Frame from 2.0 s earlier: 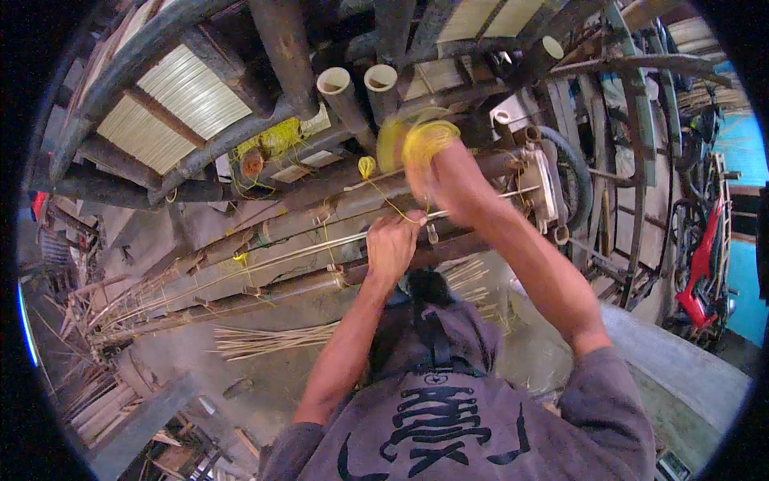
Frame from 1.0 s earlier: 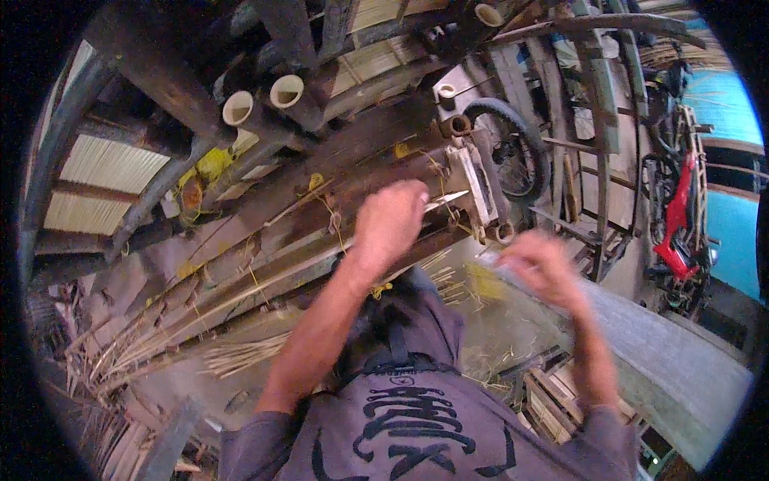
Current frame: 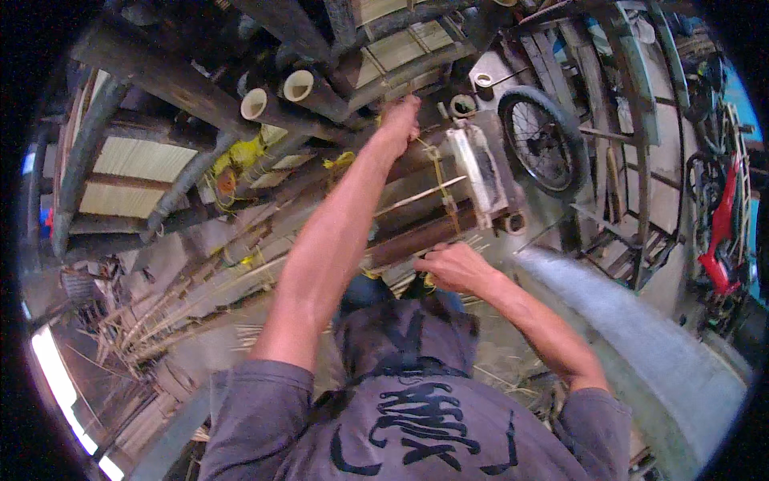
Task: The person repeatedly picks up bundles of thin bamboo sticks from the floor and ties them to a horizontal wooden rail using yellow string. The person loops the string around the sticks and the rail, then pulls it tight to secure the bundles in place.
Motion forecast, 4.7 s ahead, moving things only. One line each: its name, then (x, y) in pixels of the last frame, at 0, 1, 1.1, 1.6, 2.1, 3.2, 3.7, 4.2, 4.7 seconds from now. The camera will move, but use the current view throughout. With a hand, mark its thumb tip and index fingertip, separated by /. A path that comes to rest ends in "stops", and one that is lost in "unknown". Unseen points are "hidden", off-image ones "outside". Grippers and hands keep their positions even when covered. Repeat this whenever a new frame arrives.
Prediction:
yellow string bundle: hidden (227, 213) (174, 210) (252, 214) (184, 266) (184, 266) hidden hidden hidden
yellow string bundle: hidden hidden hidden hidden (192, 371) hidden (208, 334) stops
yellow string bundle: hidden hidden hidden hidden hidden hidden (165, 322) (207, 338) (217, 334)
yellow string bundle: hidden hidden hidden hidden hidden hidden hidden (194, 261) (186, 226)
left hand: (418, 91)/(419, 109) (285, 258)/(286, 254) (286, 258)/(287, 256) (271, 179)/(276, 193) (223, 290)/(226, 284) (209, 221)/(213, 222) (202, 301)/(203, 294) (204, 297)/(207, 293) (185, 242)/(193, 247)
right hand: (437, 277)/(419, 267) (259, 194)/(270, 188) (260, 247)/(267, 241) (298, 328)/(287, 317) (206, 334)/(208, 325) (239, 354)/(229, 336) (155, 307)/(155, 298) (213, 338)/(217, 337) (217, 358)/(207, 339)

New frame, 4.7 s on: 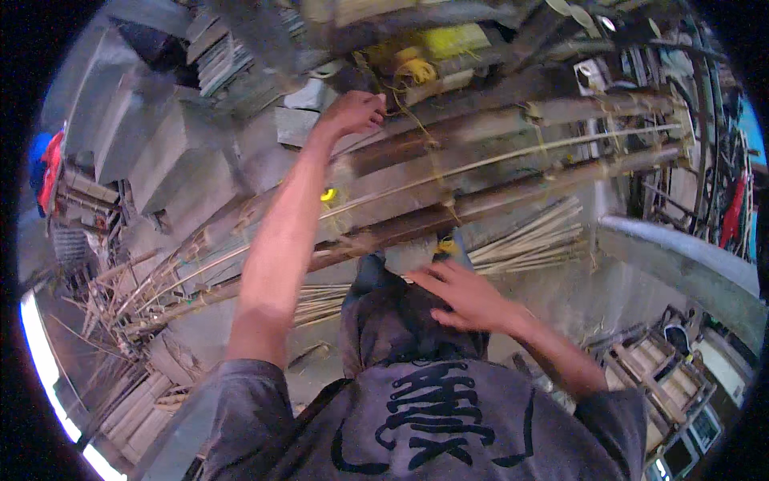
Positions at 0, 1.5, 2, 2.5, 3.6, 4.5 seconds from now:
yellow string bundle: (415, 69) (306, 83) (338, 154) hidden hidden hidden
yellow string bundle: hidden hidden (271, 310) hidden (222, 310) (231, 278)
yellow string bundle: hidden hidden hidden (235, 211) hidden (186, 205)
left hand: (387, 95)/(387, 110) (329, 120)/(334, 133) (252, 241)/(257, 226) (264, 241)/(265, 238) (203, 249)/(210, 243) (199, 218)/(209, 225)
right hand: (427, 295)/(412, 261) (354, 289)/(345, 271) (258, 291)/(266, 291) (234, 184)/(249, 181) (220, 305)/(225, 304) (226, 317)/(231, 315)

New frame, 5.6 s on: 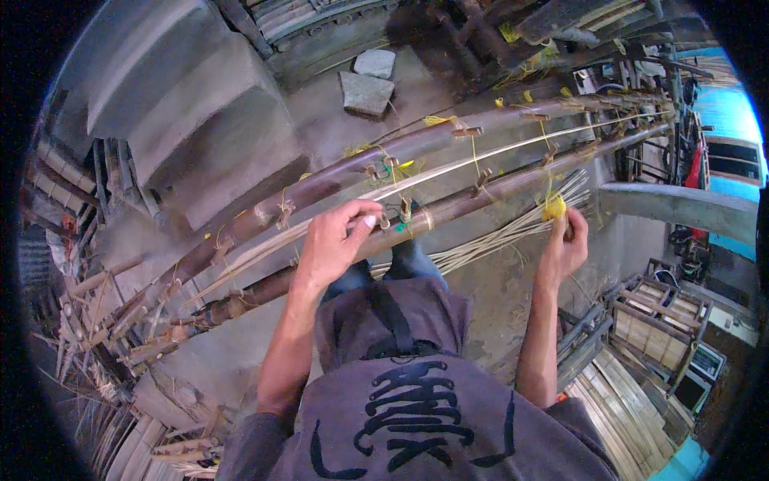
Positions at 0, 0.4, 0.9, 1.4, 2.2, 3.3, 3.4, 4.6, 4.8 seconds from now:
yellow string bundle: (554, 208) (468, 118) (356, 40) (365, 274) hidden hidden hidden hidden hidden
yellow string bundle: hidden hidden hidden hidden hidden (276, 144) (282, 145) (236, 215) (236, 215)
yellow string bundle: hidden hidden hidden hidden hidden hidden hidden (177, 243) (207, 174)
left hand: (375, 218)/(376, 207) (397, 204)/(391, 192) (395, 184)/(387, 188) (398, 183)/(397, 190) (282, 226)/(284, 214) (269, 159)/(273, 172) (267, 161)/(269, 172) (206, 262)/(225, 264) (224, 187)/(228, 198)
right hand: (543, 218)/(557, 208) (414, 257)/(412, 254) (374, 126)/(388, 124) (381, 276)/(385, 272) (311, 305)/(314, 303) (318, 271)/(309, 258) (324, 283)/(314, 269) (247, 330)/(257, 326) (256, 334)/(256, 326)

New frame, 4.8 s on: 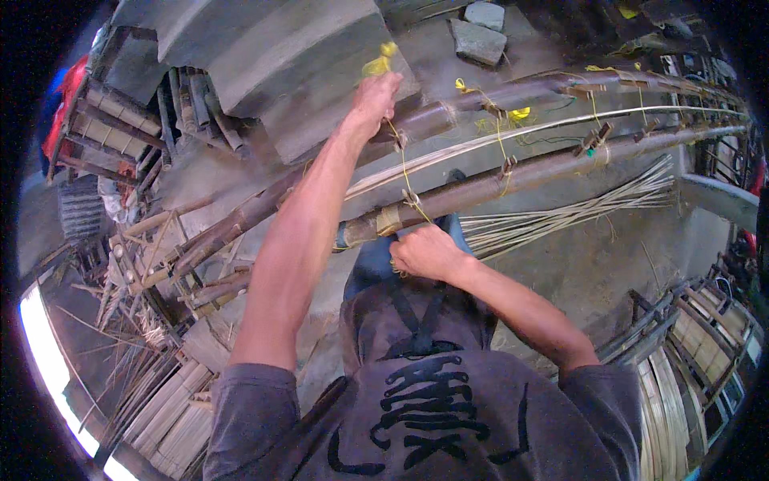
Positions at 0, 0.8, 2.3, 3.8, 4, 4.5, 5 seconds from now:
long thin bamboo strip: hidden hidden hidden (533, 239) (531, 240) (532, 241) (623, 252)
left hand: (403, 76)/(400, 92) (336, 204)/(335, 201) (619, 136)/(618, 127) (623, 162)/(622, 148) (624, 165)/(625, 150) (621, 167)/(623, 153) (567, 282)/(567, 269)
right hand: (402, 260)/(401, 250) (227, 167)/(245, 155) (539, 277)/(537, 278) (541, 234)/(537, 238) (535, 234)/(532, 238) (538, 235)/(534, 237) (624, 252)/(622, 253)

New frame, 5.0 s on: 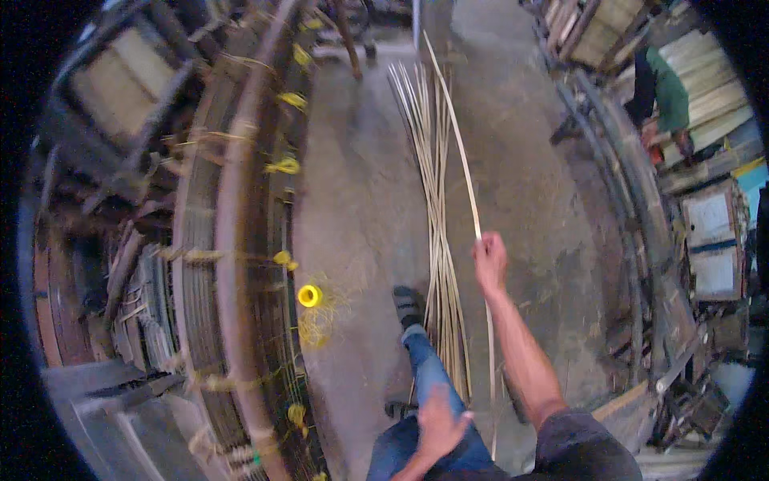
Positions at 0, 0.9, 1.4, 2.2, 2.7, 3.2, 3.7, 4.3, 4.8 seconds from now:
long thin bamboo strip: (479, 240) (212, 452) (145, 331) (211, 24) outside outside outside outside outside
yellow string bundle: hidden hidden hidden hidden hidden hidden outside outside (334, 1)
left hand: (464, 409)/(452, 396) (231, 480)/(235, 474) (174, 379)/(167, 362) outside outside outside outside outside outside
right hand: (481, 239)/(482, 239) (495, 399)/(496, 395) (488, 323)/(491, 320) (512, 124)/(513, 127) outside outside outside outside outside

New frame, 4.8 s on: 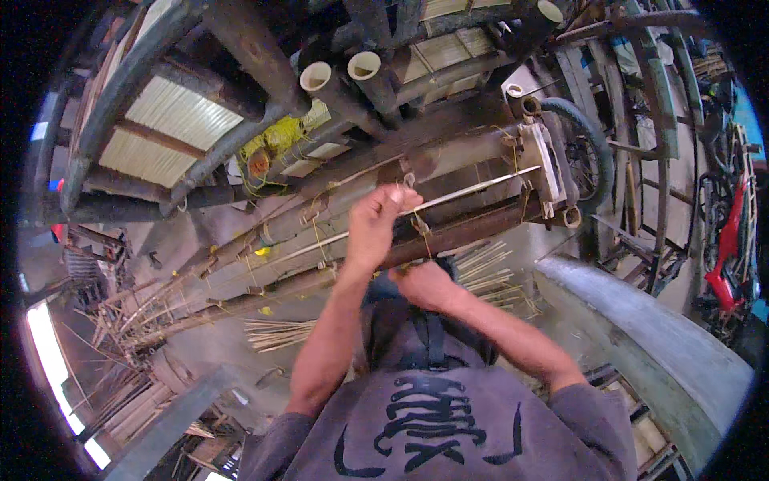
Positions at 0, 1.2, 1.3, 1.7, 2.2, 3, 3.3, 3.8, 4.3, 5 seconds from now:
long thin bamboo strip: (324, 242) (376, 224) (376, 225) (306, 249) stops
yellow string bundle: hidden (449, 156) (395, 157) (482, 253) (483, 255) hidden hidden hidden hidden hidden
left hand: (404, 191)/(407, 193) (502, 173)/(493, 168) (504, 176)/(494, 177) (508, 156)/(506, 165) (474, 123)/(463, 119) (437, 115)/(434, 119) (422, 116)/(419, 121) (430, 111)/(429, 114) (527, 33)/(515, 38) (315, 114)/(315, 110)
right hand: (402, 287)/(396, 276) (443, 131)/(433, 113) (460, 116)/(465, 105) (485, 258)/(480, 251) (486, 252)/(488, 243) (578, 170)/(573, 166) (522, 155)/(517, 149) (534, 166)/(530, 160) (499, 246)/(498, 242) (469, 313)/(469, 293)

